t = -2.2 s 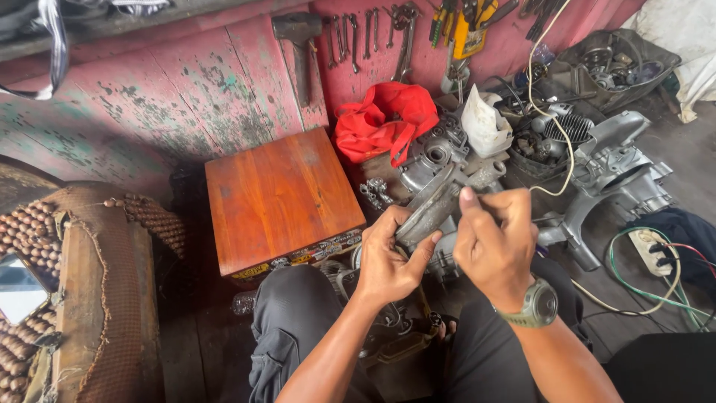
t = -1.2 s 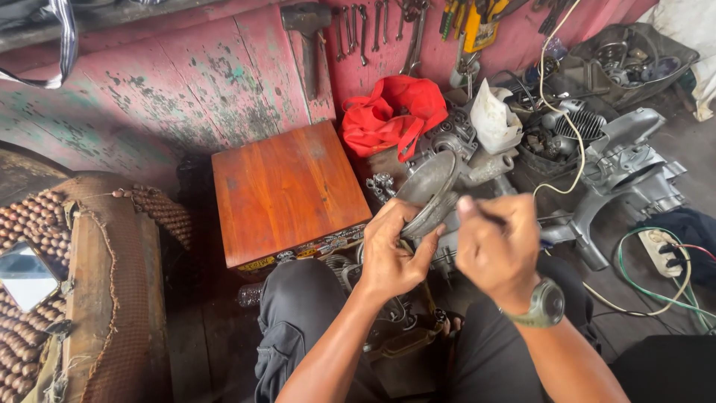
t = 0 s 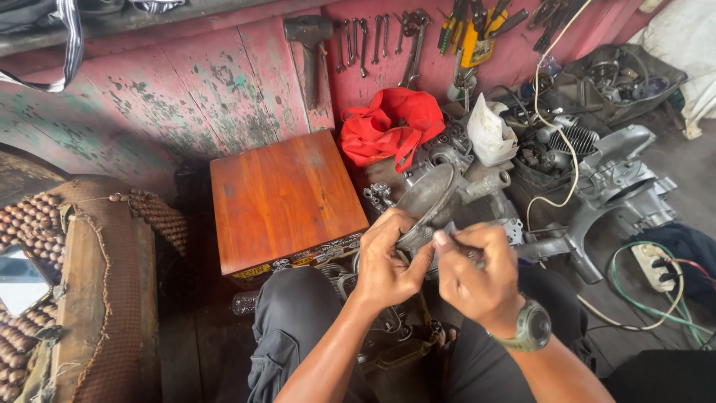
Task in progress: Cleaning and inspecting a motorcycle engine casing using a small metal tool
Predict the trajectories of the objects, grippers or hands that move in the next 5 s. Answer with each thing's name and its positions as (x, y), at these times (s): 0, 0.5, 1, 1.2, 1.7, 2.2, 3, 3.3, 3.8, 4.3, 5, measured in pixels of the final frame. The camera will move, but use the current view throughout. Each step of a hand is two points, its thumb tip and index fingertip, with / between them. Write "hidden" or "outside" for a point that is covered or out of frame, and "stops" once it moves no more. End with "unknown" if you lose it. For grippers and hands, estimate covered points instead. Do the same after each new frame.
round grey metal engine cover: (436, 201) (441, 206) (441, 208) (437, 206) (436, 211) (436, 212) (438, 213) (445, 215) (441, 227) (444, 236) (447, 248)
small blue-handled metal tool: (468, 244) (485, 241) (494, 217) (473, 245) (491, 235) (508, 222) (537, 199) (520, 198) (497, 207) (493, 207) (517, 191)
left hand: (437, 237)/(417, 241) (441, 239)/(421, 243) (442, 237)/(420, 240) (439, 234)/(419, 237) (439, 238)/(416, 242) (435, 235)/(413, 240) (436, 240)/(414, 239) (437, 242)/(418, 238) (448, 238)/(432, 207) (447, 233)/(437, 207) (448, 240)/(440, 216)
right hand: (443, 234)/(441, 254) (463, 226)/(459, 241) (481, 209)/(477, 218) (450, 231)/(447, 245) (468, 221)/(463, 236) (476, 238)/(474, 254) (536, 209)/(550, 205) (504, 202)/(534, 194) (467, 213)/(503, 192) (493, 211)/(490, 204) (495, 193)/(488, 198)

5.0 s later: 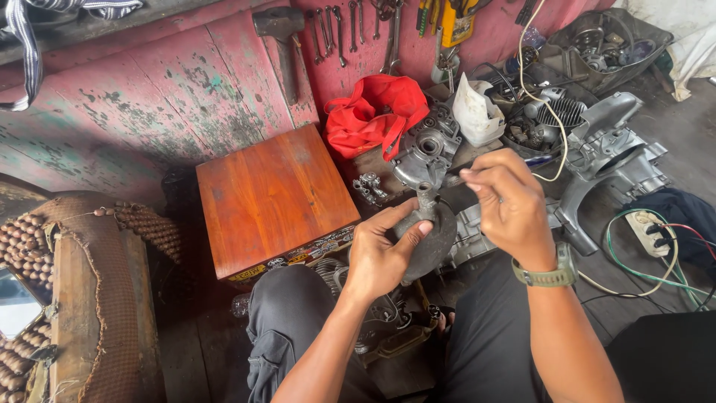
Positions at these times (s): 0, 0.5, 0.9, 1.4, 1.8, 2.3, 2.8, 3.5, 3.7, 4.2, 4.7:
round grey metal engine cover: (428, 234) (426, 239) (424, 238) (418, 235) (403, 234) (404, 247) (405, 254) (406, 254) (404, 253) (408, 255) (410, 241)
small blue-handled metal tool: (492, 170) (482, 176) (472, 175) (461, 170) (447, 196) (460, 180) (464, 181) (465, 181) (465, 186) (463, 181) (437, 192)
left hand: (428, 226)/(419, 203) (432, 225)/(423, 203) (431, 222)/(422, 201) (418, 217)/(409, 200) (420, 216)/(410, 198) (413, 211)/(411, 192) (416, 214)/(413, 190) (423, 216)/(418, 193) (418, 215)/(410, 193) (420, 216)/(417, 193) (422, 220)/(412, 196)
right hand: (471, 174)/(465, 180) (459, 185)/(454, 191) (445, 189)/(439, 196) (457, 183)/(453, 187) (424, 200)/(423, 205) (447, 186)/(447, 188) (428, 194)/(432, 206) (429, 196)/(434, 211) (429, 202)/(435, 219) (454, 182)/(454, 180) (411, 200)/(409, 186)

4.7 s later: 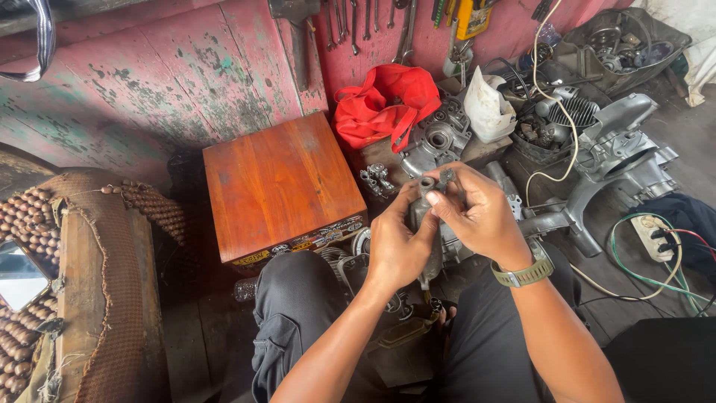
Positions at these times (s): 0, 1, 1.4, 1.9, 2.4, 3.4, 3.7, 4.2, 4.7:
round grey metal engine cover: (426, 233) (433, 221) (435, 220) (430, 228) (430, 228) (428, 236) stops
small blue-handled metal tool: (456, 185) (509, 187) (516, 179) (535, 178) (543, 187) (518, 209) (516, 206) (522, 214) (546, 176)
left hand: (440, 212)/(431, 189) (470, 257)/(421, 164) (461, 259)/(424, 164) (440, 257)/(427, 168) (449, 261)/(423, 165) (429, 255)/(430, 169) (427, 257)/(435, 172) (425, 256)/(439, 169) (419, 256)/(449, 170)
right hand: (429, 192)/(428, 178) (474, 178)/(483, 182) (498, 175)/(508, 192) (521, 171)/(525, 191) (512, 169)/(520, 189) (475, 200)/(489, 213) (476, 198)/(493, 211) (487, 200)/(499, 212) (534, 160)/(539, 175)

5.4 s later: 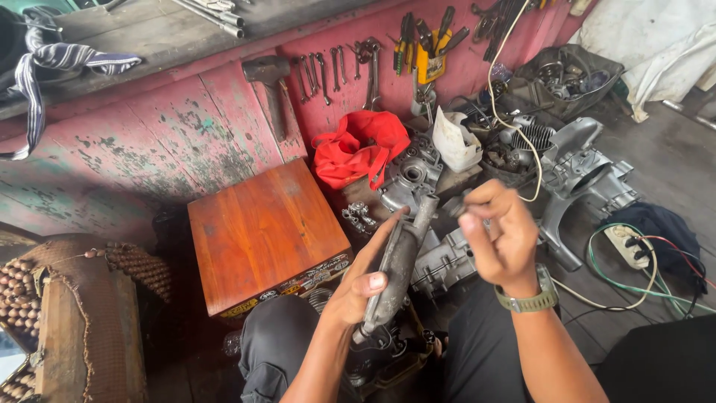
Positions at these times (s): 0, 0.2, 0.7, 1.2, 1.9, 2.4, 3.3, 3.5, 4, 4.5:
round grey metal engine cover: (396, 266) (396, 268) (399, 266) (396, 248) (393, 253) (397, 252) stops
small blue-handled metal tool: (477, 213) (482, 199) (467, 210) (468, 208) (471, 186) (450, 218) (468, 213) (474, 200) (466, 211) (469, 216)
left hand: (383, 286)/(409, 205) (385, 285)/(406, 201) (402, 291)/(398, 202) (432, 295)/(373, 195) (434, 291)/(372, 197) (431, 280)/(373, 195) (430, 284)/(376, 196) (431, 285)/(375, 196) stops
right hand: (465, 213)/(475, 221) (471, 192)/(478, 198) (453, 208)/(464, 213) (451, 209)/(464, 212) (455, 187)/(466, 197) (436, 221)/(446, 221) (434, 222)/(444, 226) (462, 203)/(471, 206) (445, 214)/(455, 214) (455, 217)/(464, 214)

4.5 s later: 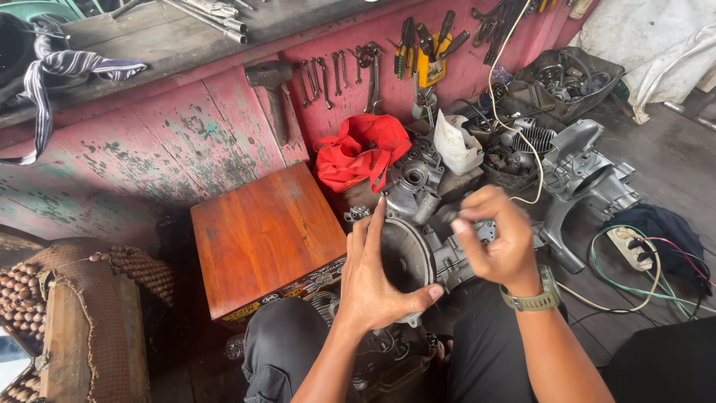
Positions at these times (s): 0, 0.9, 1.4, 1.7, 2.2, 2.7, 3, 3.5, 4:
round grey metal engine cover: (403, 257) (401, 252) (402, 249) (406, 249) (402, 246) (407, 249) (407, 249) (403, 244) (397, 241)
small blue-handled metal tool: (472, 219) (468, 217) (470, 211) (466, 214) (480, 201) (465, 221) (464, 228) (453, 229) (461, 227)
left hand: (438, 294)/(380, 199) (446, 288)/(378, 199) (446, 277)/(379, 202) (446, 275)/(384, 205) (443, 275)/(383, 204) (452, 297)/(389, 202) (451, 291)/(385, 203) (444, 265)/(385, 220) (437, 248)/(375, 222)
right hand: (459, 221)/(467, 218) (440, 223)/(456, 231) (456, 214)/(468, 220) (447, 215)/(463, 222) (465, 198)/(473, 212) (449, 220)/(456, 222) (450, 226)/(456, 225) (428, 232)/(436, 229) (444, 224)/(454, 231)

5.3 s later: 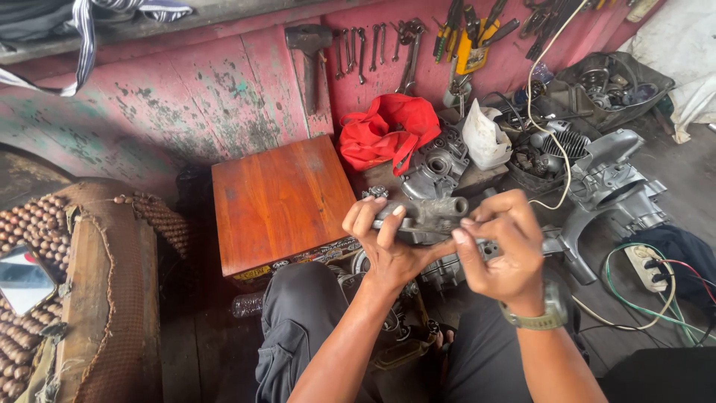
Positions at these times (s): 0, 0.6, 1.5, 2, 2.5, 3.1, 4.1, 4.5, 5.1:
round grey metal engine cover: (421, 219) (421, 219) (446, 209) (434, 215) (438, 217) (435, 218) (436, 215) (438, 216) (440, 219)
small blue-handled metal tool: (492, 228) (496, 227) (494, 225) (512, 201) (532, 193) (522, 203) (533, 209) (525, 212) (509, 214)
left hand: (463, 234)/(401, 216) (461, 235)/(399, 213) (433, 221)/(429, 199) (404, 218)/(425, 195) (406, 226)/(432, 201) (404, 225)/(428, 198) (408, 226)/(426, 202) (417, 237)/(428, 203) (415, 224)/(429, 203)
right hand: (460, 227)/(467, 230) (468, 229)/(474, 232) (468, 209)/(475, 213) (512, 199)/(506, 198) (493, 195)/(485, 205) (481, 203)/(476, 214) (495, 204)/(490, 212) (486, 218)/(481, 226) (468, 220)/(468, 234)

